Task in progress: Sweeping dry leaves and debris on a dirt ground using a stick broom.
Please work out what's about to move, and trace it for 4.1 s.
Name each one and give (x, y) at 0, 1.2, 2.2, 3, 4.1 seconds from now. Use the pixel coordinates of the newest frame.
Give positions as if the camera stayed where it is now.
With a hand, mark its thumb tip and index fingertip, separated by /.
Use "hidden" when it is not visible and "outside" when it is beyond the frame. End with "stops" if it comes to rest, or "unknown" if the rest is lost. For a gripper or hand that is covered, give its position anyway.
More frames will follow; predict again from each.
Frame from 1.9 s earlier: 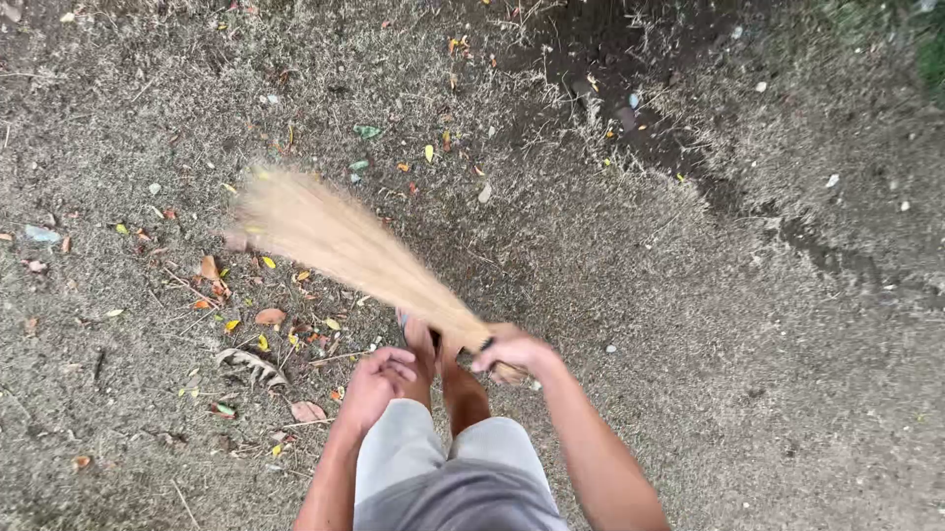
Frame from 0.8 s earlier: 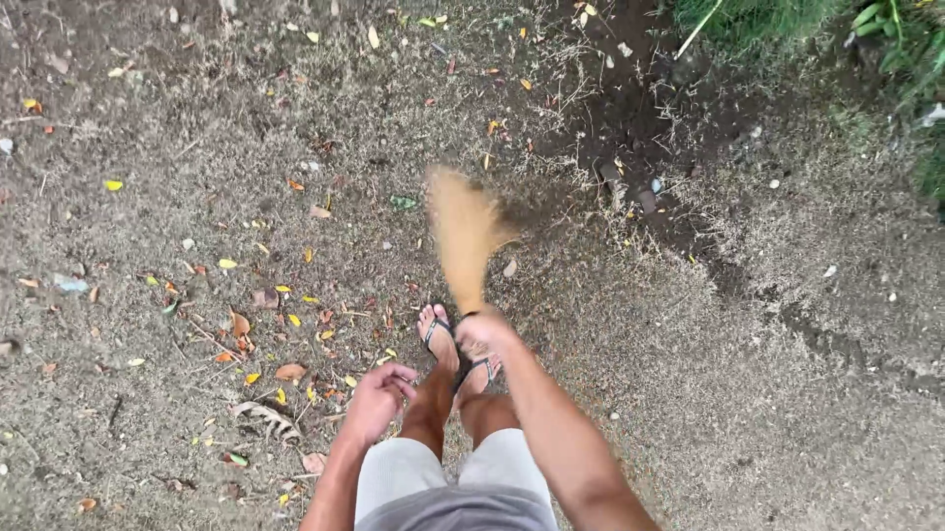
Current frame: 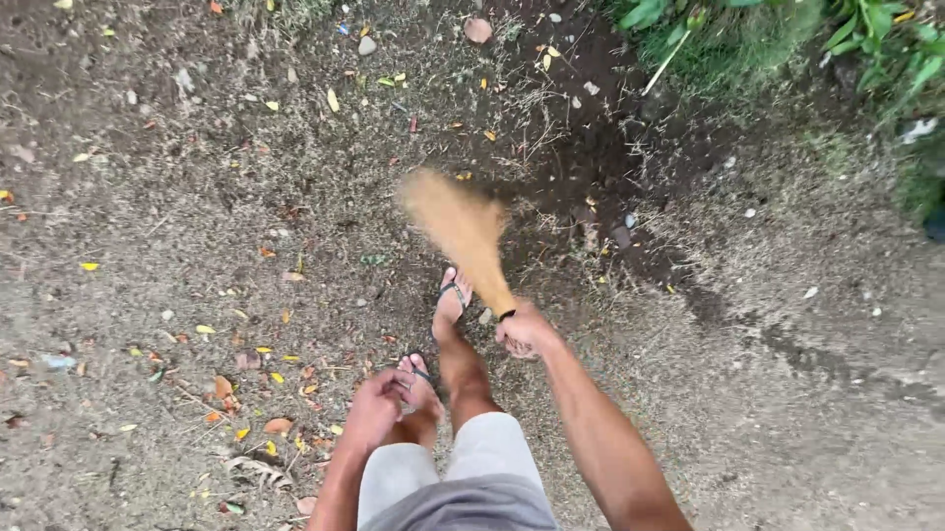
tan stick broom with black band: (467, 245) (372, 199) (150, 409) (307, 306) (397, 125)
left hand: (393, 403)/(412, 383) (398, 372)/(415, 349) (308, 424)/(323, 446) (336, 368)/(341, 339) (309, 297)/(309, 271)
right hand: (504, 332)/(508, 325) (475, 283)/(462, 234) (327, 449)/(310, 402) (360, 271)/(392, 280) (478, 235)/(479, 186)

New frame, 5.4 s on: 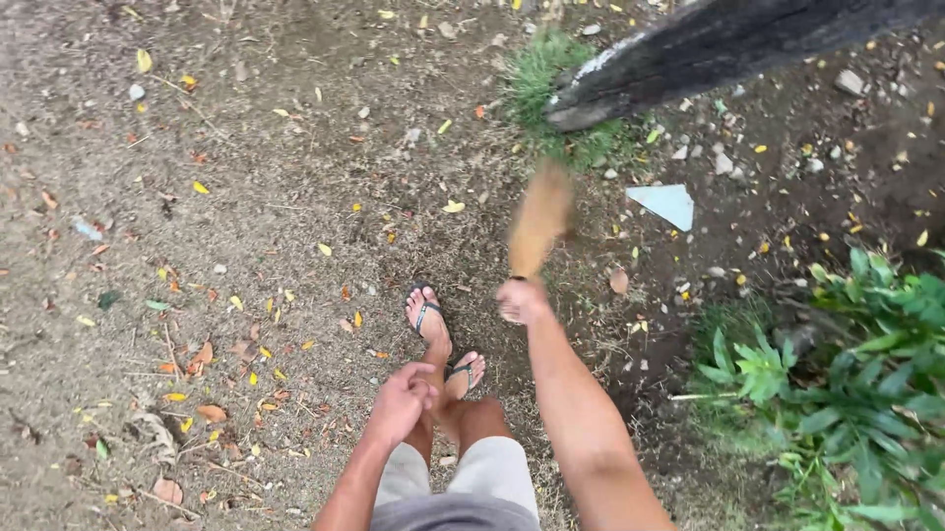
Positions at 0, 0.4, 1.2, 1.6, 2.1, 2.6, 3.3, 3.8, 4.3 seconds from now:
tan stick broom with black band: (536, 229) (529, 171) (455, 166) (410, 215) (505, 368) (476, 331) (370, 220) (290, 195) (488, 469)
left hand: (419, 388)/(433, 371) (426, 363)/(434, 345) (475, 321)/(473, 298) (512, 380)/(507, 354) (597, 443)/(579, 421) (608, 428)/(588, 407) (536, 320)/(516, 301) (543, 354)/(522, 336) (485, 398)/(491, 390)
right hand: (497, 294)/(504, 288) (538, 266)/(543, 240) (543, 253)/(525, 211) (504, 250)/(496, 234) (557, 346)/(564, 342) (514, 317)/(509, 303) (471, 208)/(419, 182) (423, 209)/(372, 173) (477, 378)/(471, 370)

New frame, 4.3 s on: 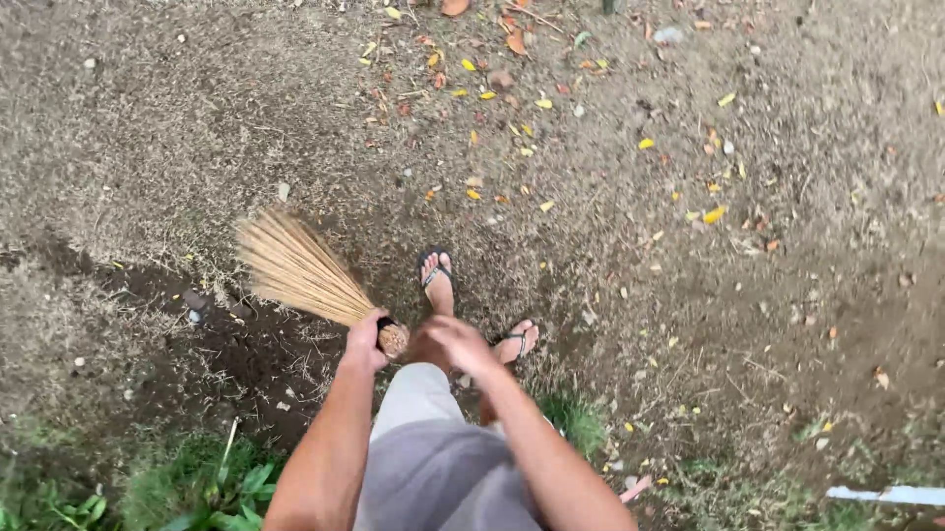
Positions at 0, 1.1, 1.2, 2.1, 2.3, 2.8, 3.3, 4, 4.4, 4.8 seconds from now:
tan stick broom with black band: (313, 277) (553, 209) (516, 214) (414, 177) (325, 192) (373, 89) (428, 55) outside outside outside
left hand: (386, 307)/(387, 312) (558, 286)/(553, 280) (559, 279)/(547, 269) (473, 241)/(446, 230) (396, 221)/(373, 222) (387, 188)/(367, 158) (414, 142)/(417, 121) (405, 89)/(400, 53) (386, 31)/(378, 27) outside
right hand: (433, 333)/(431, 320) (573, 337)/(562, 329) (587, 336)/(576, 330) (619, 271)/(605, 270) (602, 263)/(592, 264) (488, 208)/(478, 212) (496, 187)/(490, 189) (483, 111)/(476, 118) (484, 59)/(473, 65) (451, 20)/(443, 30)

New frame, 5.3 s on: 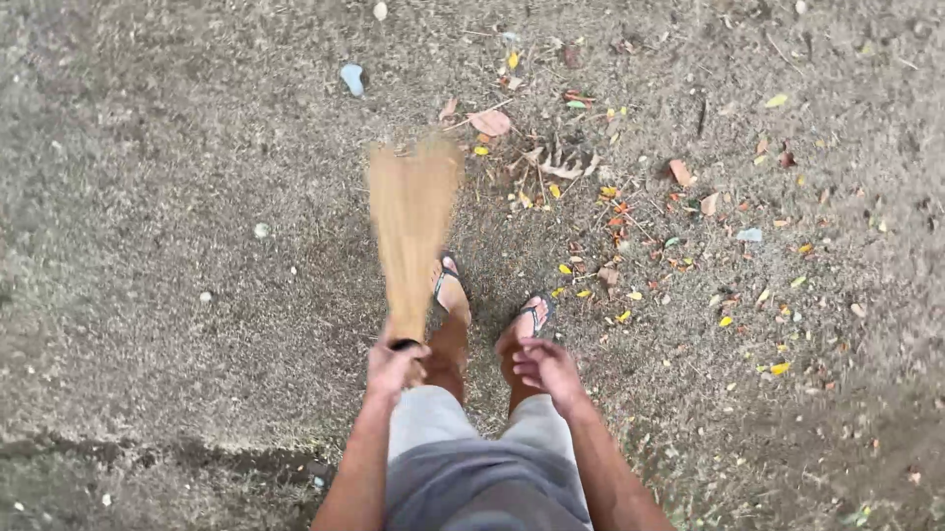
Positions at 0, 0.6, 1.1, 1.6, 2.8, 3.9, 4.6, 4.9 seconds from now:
tan stick broom with black band: (409, 240) (503, 202) (611, 224) (440, 179) (467, 67) outside outside outside
left hand: (424, 352)/(409, 323) (499, 317)/(495, 283) (553, 333)/(544, 278) (472, 283)/(460, 273) (467, 168)/(461, 174) (471, 66)/(477, 30) outside outside
right hand: (534, 350)/(522, 342) (559, 348)/(546, 341) (592, 362)/(578, 352) (571, 346)/(559, 338) (559, 250)/(546, 245) (441, 67)/(436, 92) outside outside

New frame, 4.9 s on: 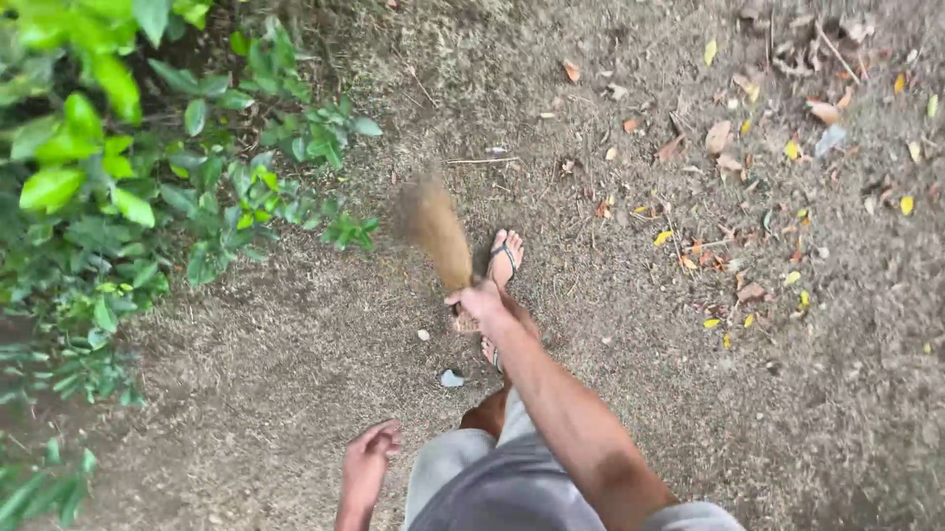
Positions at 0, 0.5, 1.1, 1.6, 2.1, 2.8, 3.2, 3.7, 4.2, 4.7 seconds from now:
tan stick broom with black band: (442, 240) (423, 167) (425, 194) (491, 151) (516, 83) (663, 37) outside (676, 63) (649, 180) (649, 182)
left hand: (385, 447)/(395, 435) (387, 378)/(403, 372) (361, 302)/(375, 305) (333, 290)/(347, 296) (402, 223)/(416, 231) (480, 161)/(493, 172) (636, 52)/(629, 80) (612, 61)/(615, 74) (723, 80)/(731, 77) outside
right hand: (438, 314)/(440, 314) (370, 267)/(409, 236) (440, 275)/(440, 264) (473, 245)/(496, 218) (518, 162)/(539, 137) (642, 94)/(641, 85) (614, 170)/(626, 152) (671, 163)/(633, 185) (491, 190)/(482, 197) (614, 93)/(605, 105)

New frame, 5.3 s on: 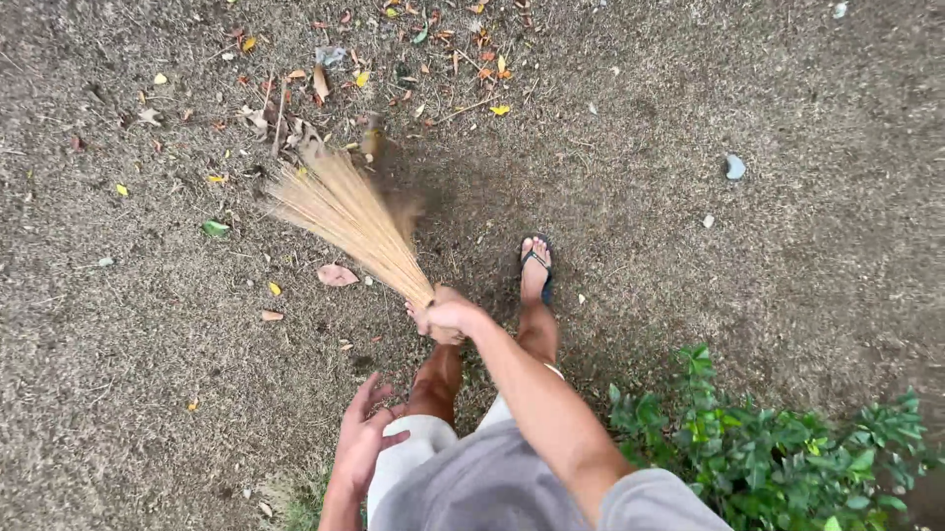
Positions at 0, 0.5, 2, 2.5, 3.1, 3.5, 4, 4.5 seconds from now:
tan stick broom with black band: (359, 229) (464, 268) (463, 95) (360, 65) (379, 101) (462, 149) (404, 55) outside
left hand: (389, 407)/(377, 372) (342, 421)/(343, 387) (407, 166)/(420, 159) (376, 169)/(392, 165) (320, 233)/(338, 222) (273, 275)/(294, 260) (300, 179)/(320, 169) (338, 59)/(359, 59)
right hand: (433, 323)/(429, 309) (420, 338)/(431, 341) (580, 206)/(571, 157) (512, 140)/(484, 100) (458, 195)/(460, 172) (433, 233)/(453, 231) (480, 201)/(492, 187) (589, 51)/(593, 45)

